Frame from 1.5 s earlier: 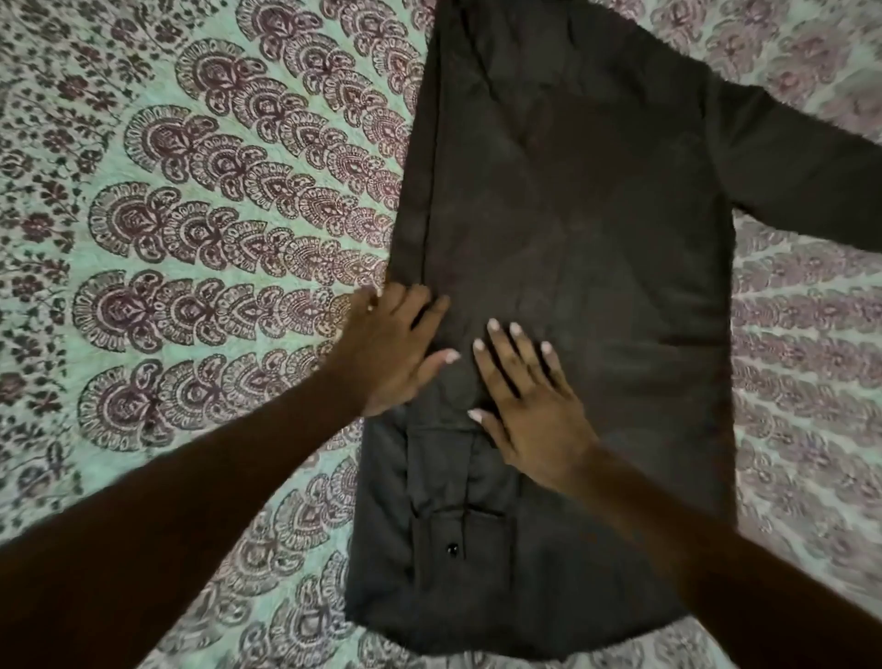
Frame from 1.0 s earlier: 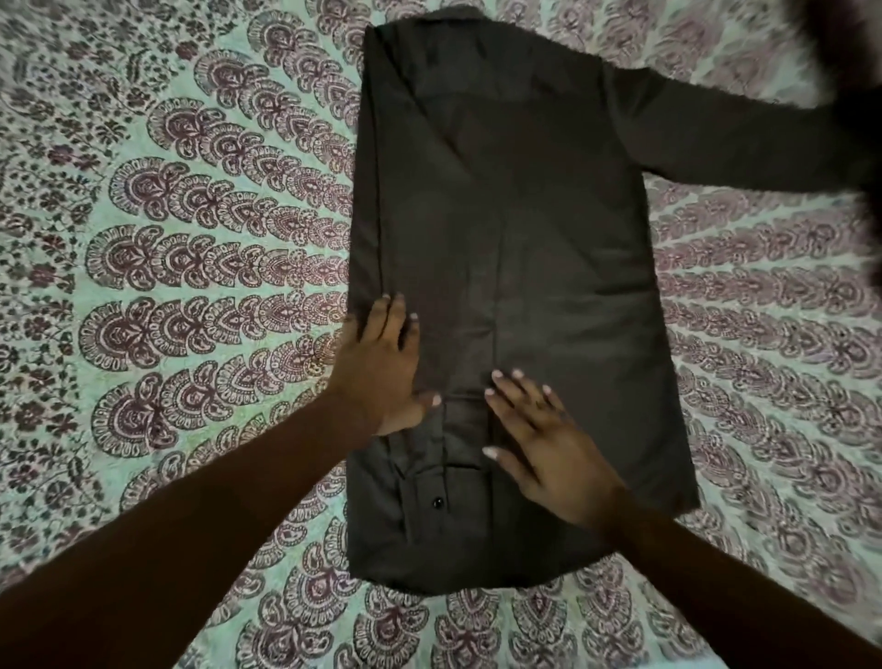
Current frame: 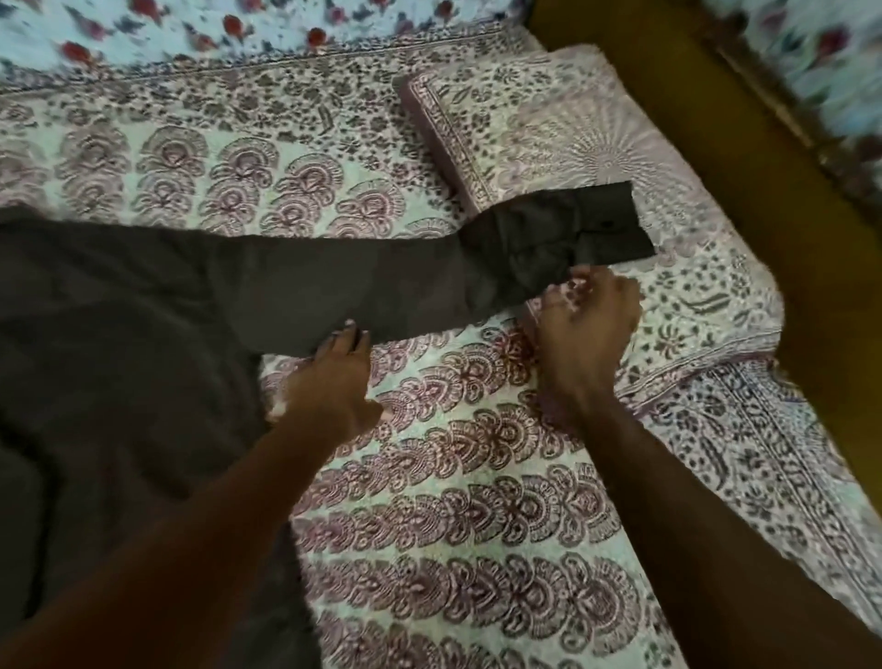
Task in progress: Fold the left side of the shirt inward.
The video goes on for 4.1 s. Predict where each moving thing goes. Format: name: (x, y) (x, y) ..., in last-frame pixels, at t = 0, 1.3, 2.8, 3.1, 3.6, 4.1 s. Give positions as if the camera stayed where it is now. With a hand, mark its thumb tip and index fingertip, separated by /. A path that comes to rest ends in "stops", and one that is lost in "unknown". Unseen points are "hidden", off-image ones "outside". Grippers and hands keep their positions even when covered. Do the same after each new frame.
dark brown button-up shirt: (117, 441) (34, 580) (76, 513) (61, 531) (3, 578) outside
left hand: (391, 403)/(361, 320) outside/(26, 410) outside outside (138, 540)/(144, 479) (198, 606)/(186, 561)
right hand: (552, 296)/(570, 280) (111, 445)/(193, 441) (85, 408)/(90, 398) (120, 452)/(150, 442) (162, 619)/(170, 581) outside

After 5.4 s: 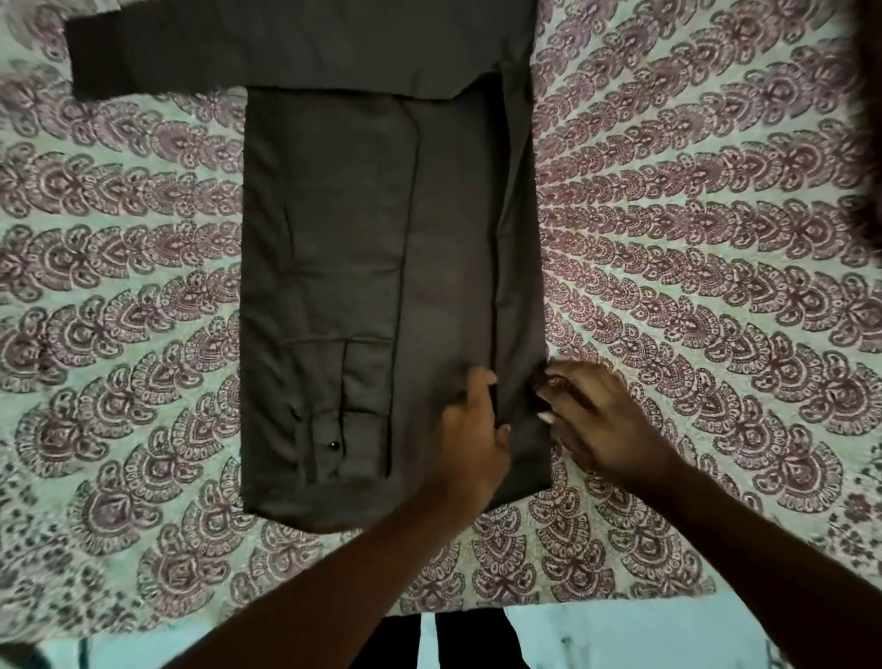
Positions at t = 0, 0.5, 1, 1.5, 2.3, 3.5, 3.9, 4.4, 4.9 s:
dark brown button-up shirt: (393, 193) (389, 197) (392, 198) (386, 201) (398, 216) (398, 216) (409, 210) (411, 202) (420, 187)
left hand: (504, 420)/(491, 376) (496, 445)/(482, 413) (497, 456)/(492, 372) (475, 425)/(481, 400) (500, 479)/(487, 328) (435, 39)/outside outside outside outside
right hand: (549, 413)/(542, 384) (519, 399)/(505, 365) (528, 315)/(513, 255) (515, 359)/(480, 314) (524, 325)/(489, 269) (509, 160)/(500, 108) stops

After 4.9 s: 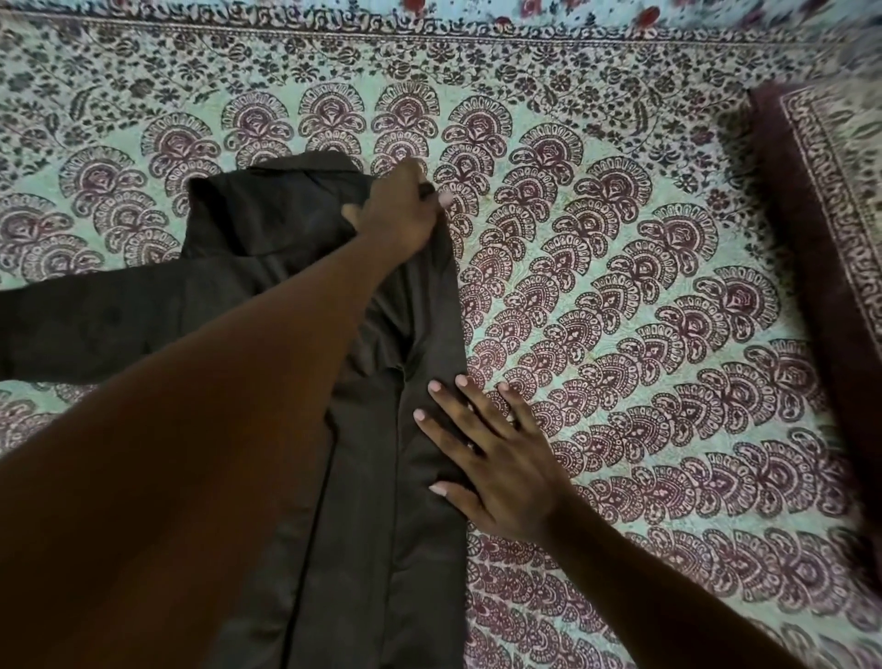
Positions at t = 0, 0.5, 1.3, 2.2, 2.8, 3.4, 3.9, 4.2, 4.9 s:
dark brown button-up shirt: (345, 462) (333, 468) (298, 467) (312, 491) (297, 480) stops
left hand: (447, 187)/(422, 188) (420, 230)/(388, 189) (305, 252)/(303, 241) (386, 405)/(384, 334) (415, 449)/(380, 364) (411, 449)/(378, 362) (411, 445)/(378, 364) (408, 519)/(404, 429) outside/(381, 649)
right hand: (439, 474)/(431, 406) (439, 476)/(431, 406) (440, 474)/(431, 405) (441, 469)/(428, 408) (426, 293)/(425, 242) (400, 302)/(402, 242) (430, 408)/(448, 351) (423, 616)/(448, 530) outside

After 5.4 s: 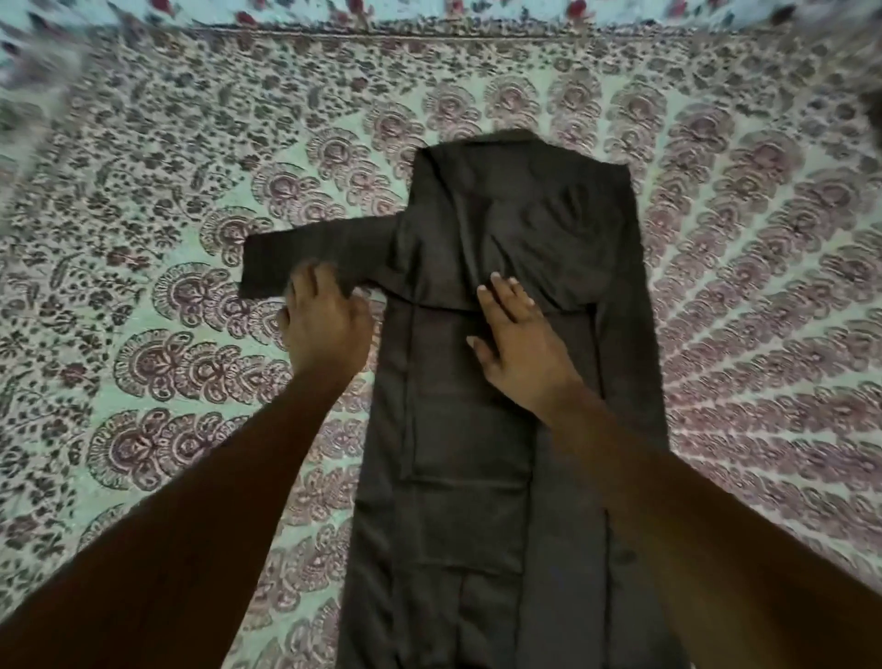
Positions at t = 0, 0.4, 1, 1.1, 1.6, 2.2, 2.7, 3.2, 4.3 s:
dark brown button-up shirt: (517, 400) (523, 383) (515, 406) (514, 416) (503, 420) (505, 421) (505, 417) (509, 413) (508, 390)
left hand: (355, 295)/(328, 274) (294, 281)/(229, 270) (522, 398)/(515, 380) (559, 452)/(558, 439) (606, 637)/(622, 619) outside outside (547, 456)/(535, 429) (528, 353)/(522, 348)
right hand: (473, 335)/(486, 286) (445, 312)/(468, 276) (583, 241)/(511, 273) (583, 292)/(541, 325) (637, 558)/(656, 542) (630, 648)/(653, 636) (622, 623)/(637, 600) (631, 438)/(649, 429) (620, 163)/(636, 161)

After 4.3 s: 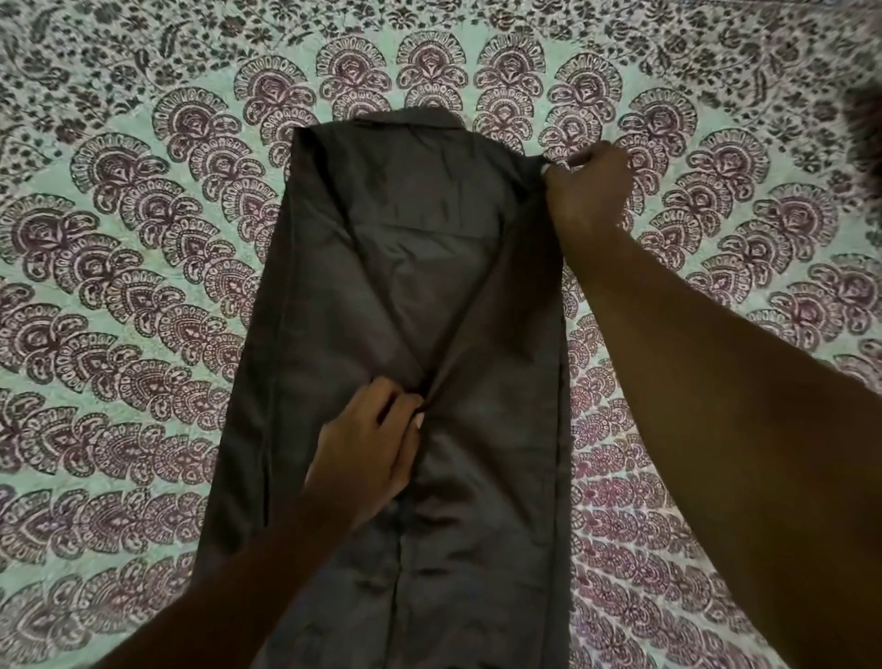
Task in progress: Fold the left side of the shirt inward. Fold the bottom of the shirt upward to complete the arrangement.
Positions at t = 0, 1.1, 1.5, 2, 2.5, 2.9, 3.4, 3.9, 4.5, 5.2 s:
dark brown button-up shirt: (407, 435) (408, 425) (403, 422) (402, 443) (402, 443) (402, 443) (402, 443) (402, 443) (401, 460) (395, 425)
left hand: (415, 413)/(412, 402) (408, 412)/(406, 389) (404, 413)/(409, 368) (405, 409)/(420, 379) (395, 452)/(403, 404) outside/(410, 568) outside outside outside (203, 587)/(214, 607)
right hand: (550, 165)/(571, 163) (531, 172)/(554, 172) (543, 185)/(566, 174) (487, 385)/(501, 330) (486, 563)/(498, 504) outside outside outside outside (543, 652)/(506, 634)

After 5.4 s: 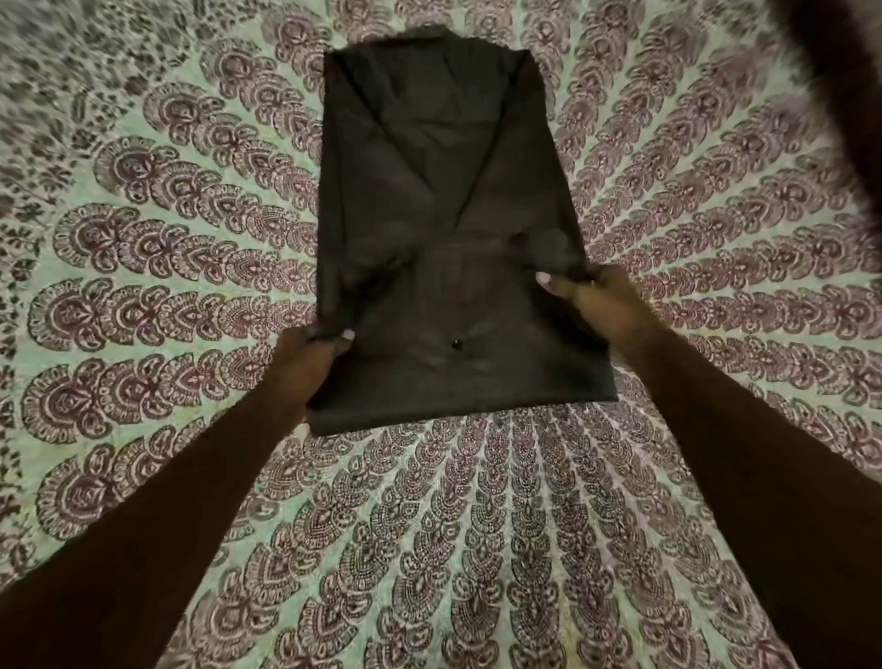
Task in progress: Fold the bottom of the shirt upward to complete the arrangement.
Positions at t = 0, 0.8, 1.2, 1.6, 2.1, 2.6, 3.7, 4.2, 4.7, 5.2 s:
dark brown button-up shirt: (452, 248) (449, 228) (449, 228) (449, 228) (451, 160) (445, 125) (435, 121) (452, 80) (395, 62) (9, 363)
left hand: (355, 329)/(350, 327) (407, 315)/(379, 267) (426, 351)/(403, 281) (384, 442)/(372, 388) (342, 187)/(335, 178) (349, 45)/(354, 33) (370, 120)/(313, 93) (394, 145)/(386, 112) (323, 161)/(334, 171) outside/(25, 407)
right hand: (536, 277)/(543, 278) (478, 295)/(487, 259) (522, 302)/(536, 248) (561, 419)/(553, 363) (595, 191)/(585, 182) (536, 4)/outside (459, 101)/(460, 49) (306, 63)/(364, 80) (386, 87)/(370, 50) outside

